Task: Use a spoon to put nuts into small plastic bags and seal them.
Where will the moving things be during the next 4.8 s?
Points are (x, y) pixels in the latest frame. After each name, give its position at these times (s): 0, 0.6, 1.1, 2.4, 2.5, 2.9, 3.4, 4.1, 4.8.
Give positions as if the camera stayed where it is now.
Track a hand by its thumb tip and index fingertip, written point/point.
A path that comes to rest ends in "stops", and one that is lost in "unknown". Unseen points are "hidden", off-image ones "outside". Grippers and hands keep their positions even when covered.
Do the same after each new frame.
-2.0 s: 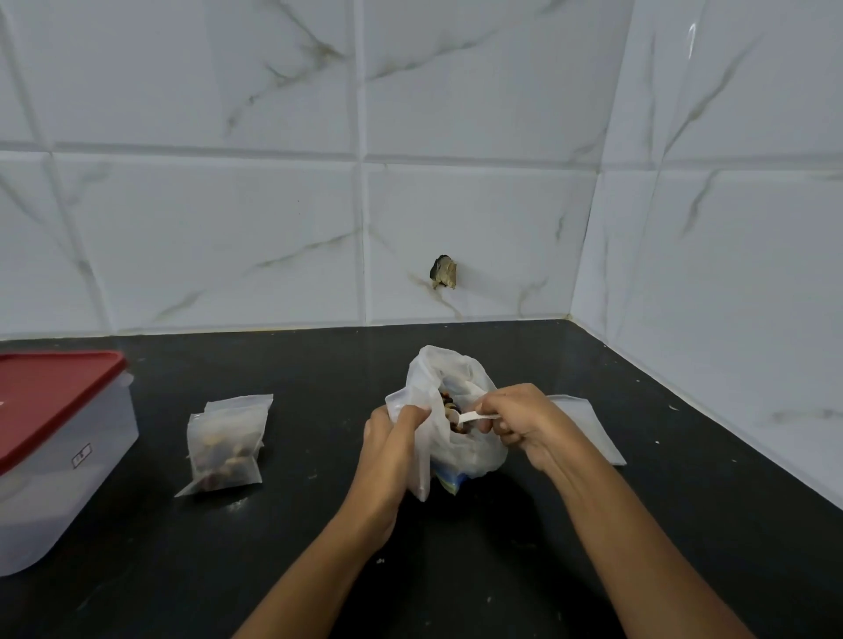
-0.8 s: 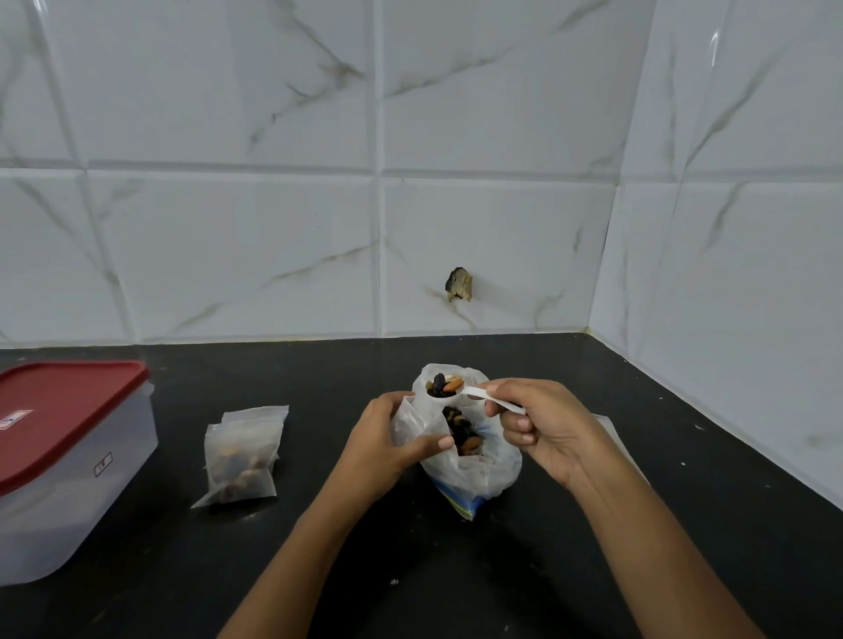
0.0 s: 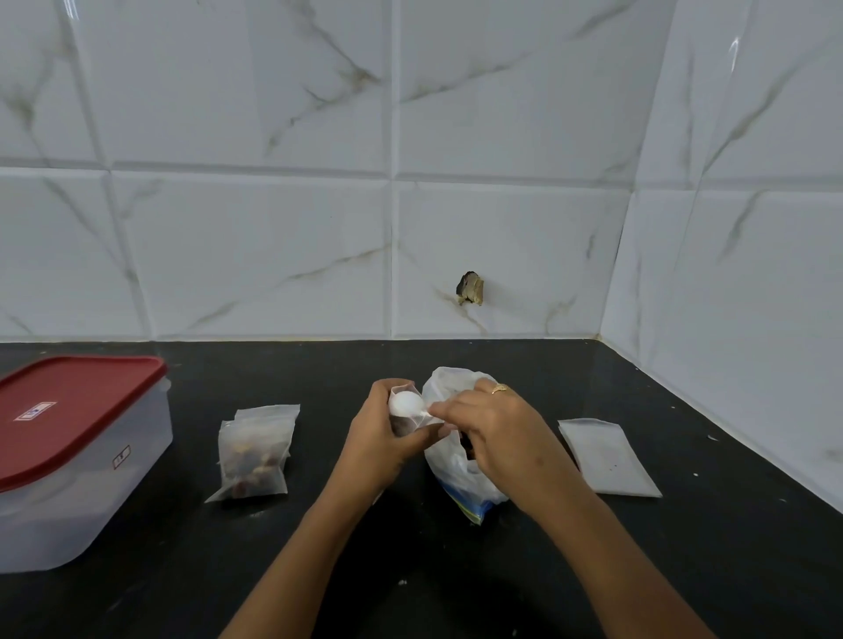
small white plastic spoon: (421, 411) (495, 416) (484, 439) (486, 431) (493, 426) (502, 396) (436, 405) (484, 409) (479, 411)
small clear zip bag: (404, 430) (404, 445) (418, 473) (434, 476) (433, 474) (414, 451) (411, 456) (410, 458) (413, 463)
left hand: (447, 425)/(420, 386) (450, 420)/(413, 391) (456, 429)/(424, 420) (469, 430)/(437, 416) (468, 426)/(435, 412) (469, 441)/(430, 383) (459, 431)/(426, 398) (442, 434)/(419, 397) (439, 453)/(421, 405)
right hand: (471, 427)/(432, 415) (517, 411)/(492, 399) (503, 419)/(483, 431) (499, 432)/(492, 435) (505, 427)/(501, 430) (519, 401)/(500, 398) (459, 405)/(438, 402) (500, 408)/(483, 403) (494, 410)/(476, 398)

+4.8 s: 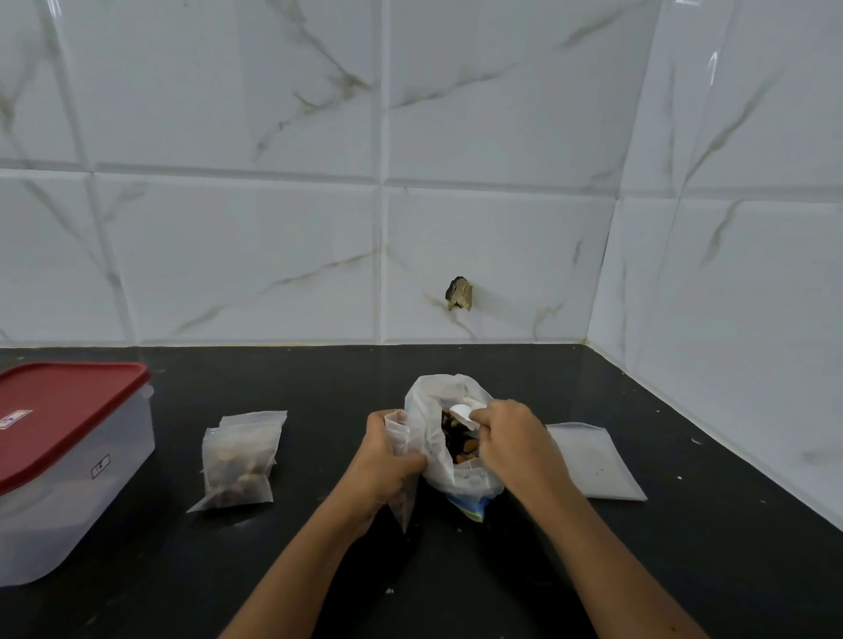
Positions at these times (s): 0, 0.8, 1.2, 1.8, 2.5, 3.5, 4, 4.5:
small white plastic spoon: (468, 416) (462, 417) (457, 428) (466, 434) (453, 390) (435, 400) (468, 410) hidden
small clear zip bag: (402, 469) (404, 469) (404, 468) (411, 470) (395, 443) (391, 447) (393, 442) (384, 432)
left hand: (428, 458)/(410, 410) (427, 458)/(409, 413) (429, 460)/(410, 414) (432, 458)/(415, 411) (441, 434)/(409, 394) (435, 428)/(403, 391) (436, 432)/(392, 382) (407, 424)/(379, 379)
right hand: (482, 415)/(465, 403) (478, 416)/(457, 407) (474, 424)/(453, 421) (477, 429)/(465, 439) (471, 392)/(452, 383) (457, 404)/(437, 393) (482, 404)/(468, 396) (390, 421)/(388, 415)

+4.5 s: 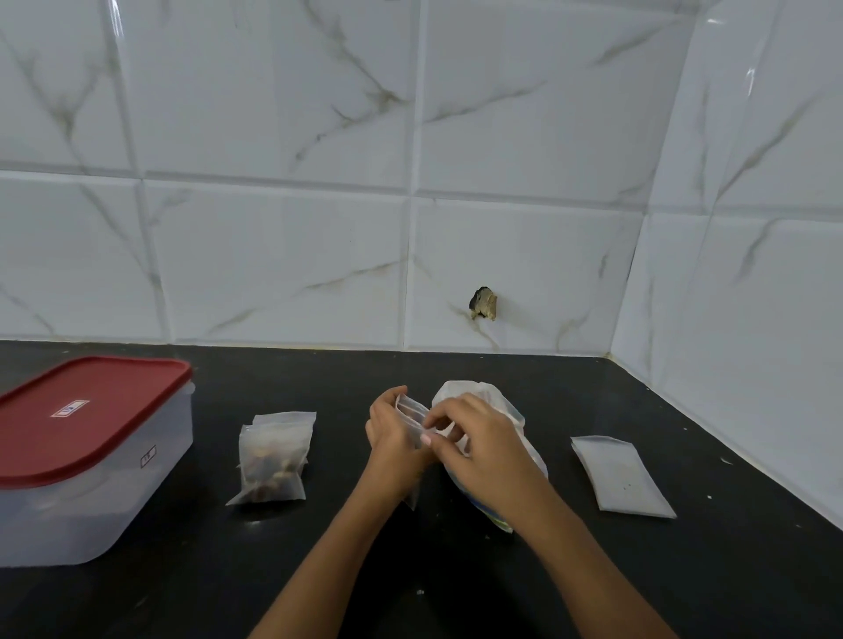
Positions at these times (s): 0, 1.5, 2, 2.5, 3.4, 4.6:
small clear zip bag: (412, 437) (366, 451) (373, 456) (369, 453) (372, 456) (269, 471)
left hand: (434, 431)/(407, 385) (372, 408)/(374, 412) (370, 412)/(372, 417) (363, 415)/(366, 419) (358, 406)/(367, 418) (239, 428)/(239, 435)
right hand: (421, 427)/(419, 420) (381, 410)/(379, 411) (386, 421)/(386, 423) (379, 428)/(385, 417) (382, 428)/(393, 426) (268, 496)/(281, 432)

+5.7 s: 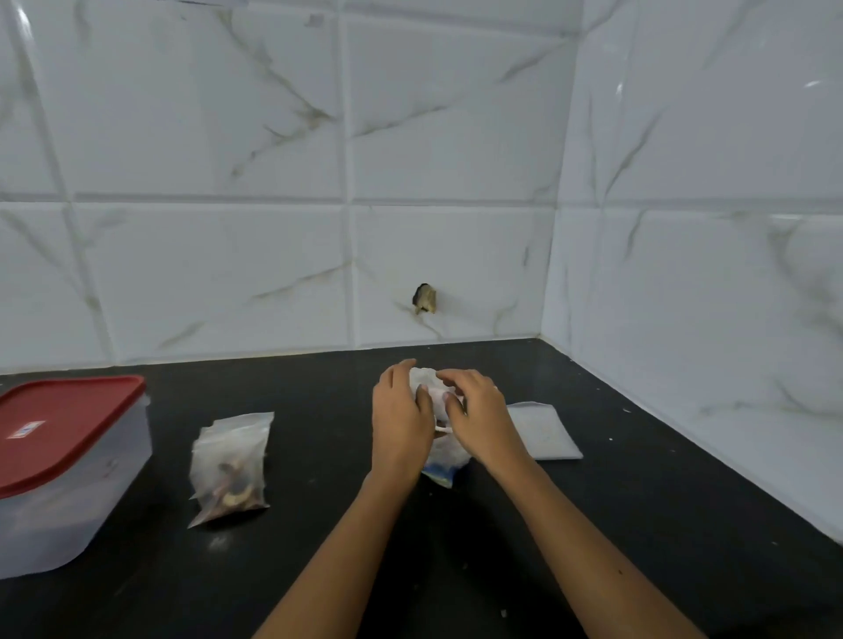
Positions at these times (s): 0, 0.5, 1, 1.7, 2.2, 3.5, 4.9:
small white plastic spoon: (441, 430) (441, 430) (441, 430) (441, 430) hidden (443, 417) (455, 415)
small clear zip bag: hidden (533, 428) (536, 415) (431, 368) (394, 402) (384, 462) (390, 448)
left hand: (417, 380)/(412, 353) (512, 406)/(492, 383) (530, 420)/(509, 396) (447, 375)/(411, 324) (424, 426)/(392, 377) (415, 430)/(383, 403) (425, 417)/(388, 388)
right hand: (448, 393)/(437, 373) (562, 410)/(559, 392) (559, 410)/(553, 381) (434, 362)/(432, 359) (408, 413)/(390, 410) (441, 398)/(442, 400) (471, 416)/(463, 417)

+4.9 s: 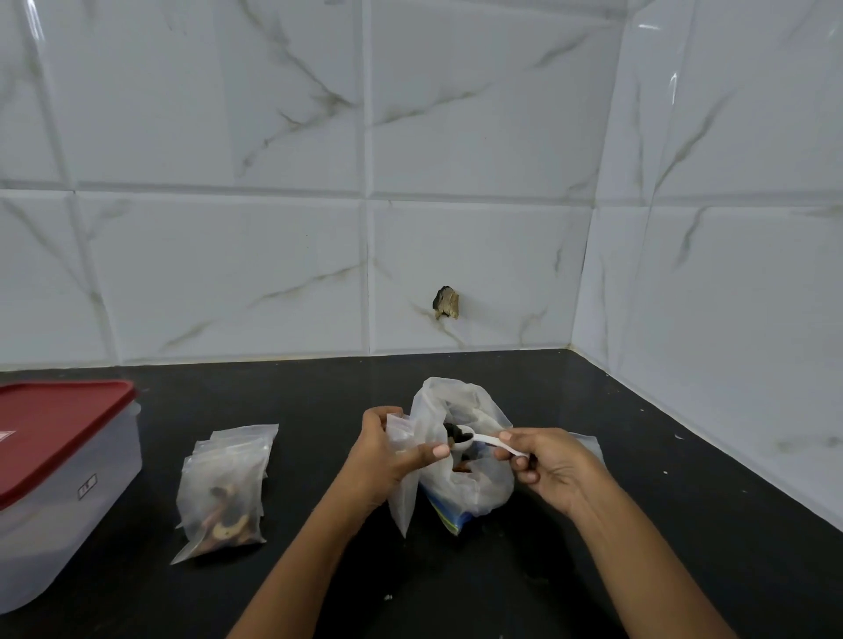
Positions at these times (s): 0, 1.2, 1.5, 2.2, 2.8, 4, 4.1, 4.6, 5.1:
small white plastic spoon: (482, 439) (424, 421) (421, 413) (465, 427) (460, 441) (480, 452) (480, 451) (481, 449) (481, 421)
small clear zip bag: (404, 474) (400, 465) (404, 462) (395, 476) (407, 464) (413, 456) (414, 456) (422, 466) (404, 461)
left hand: (447, 441)/(404, 403) (443, 444)/(413, 401) (443, 439)/(408, 396) (419, 456)/(399, 417) (419, 470)/(421, 427) (438, 448)/(417, 421) (446, 442)/(419, 419) (454, 437)/(413, 413) (452, 441)/(410, 399)
right hand: (500, 439)/(491, 441) (457, 440)/(438, 435) (459, 424)/(441, 414) (475, 429)/(459, 418) (470, 434)/(451, 427) (490, 447)/(467, 449) (486, 445)/(467, 449) (486, 447)/(464, 440) (499, 423)/(481, 419)

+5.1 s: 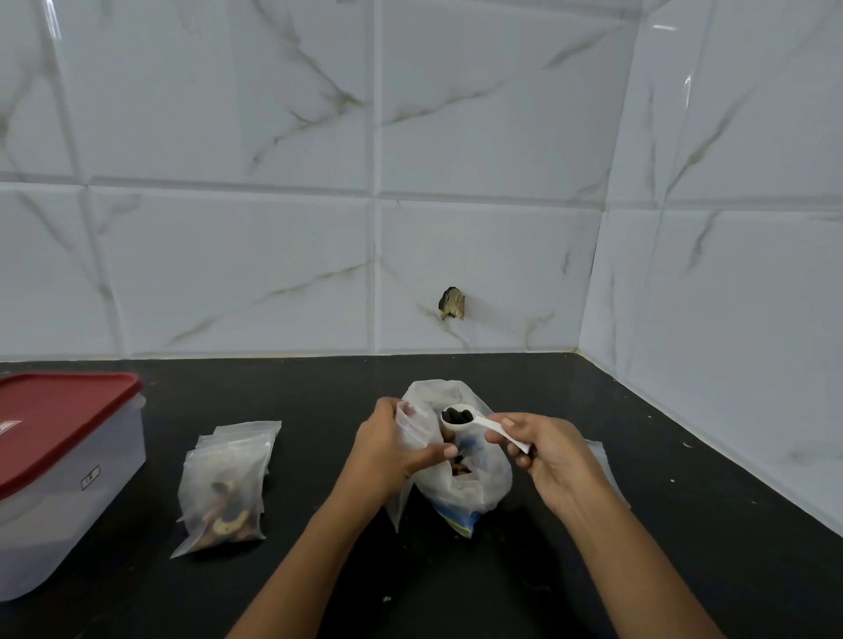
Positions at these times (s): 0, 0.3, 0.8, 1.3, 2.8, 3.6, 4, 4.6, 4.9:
small white plastic spoon: (485, 423) (459, 406) (427, 414) (474, 443) (456, 468) (459, 462) (466, 456) (487, 433) (480, 404)
small clear zip bag: (406, 461) (409, 462) (407, 464) (398, 468) (390, 437) (396, 436) (410, 440) stops
left hand: (455, 442)/(413, 399) (459, 448)/(422, 408) (449, 437)/(414, 405) (431, 447)/(401, 412) (413, 425)/(379, 410) (422, 421)/(387, 417) (438, 426)/(396, 422) (455, 432)/(412, 405) (466, 445)/(421, 405)
right hand: (502, 426)/(484, 421) (484, 406)/(464, 400) (465, 424)/(440, 418) (495, 426)/(473, 425) (468, 459)/(446, 461) (474, 461)/(458, 458) (480, 455)/(463, 450) (507, 436)/(490, 433) (501, 410)/(482, 401)

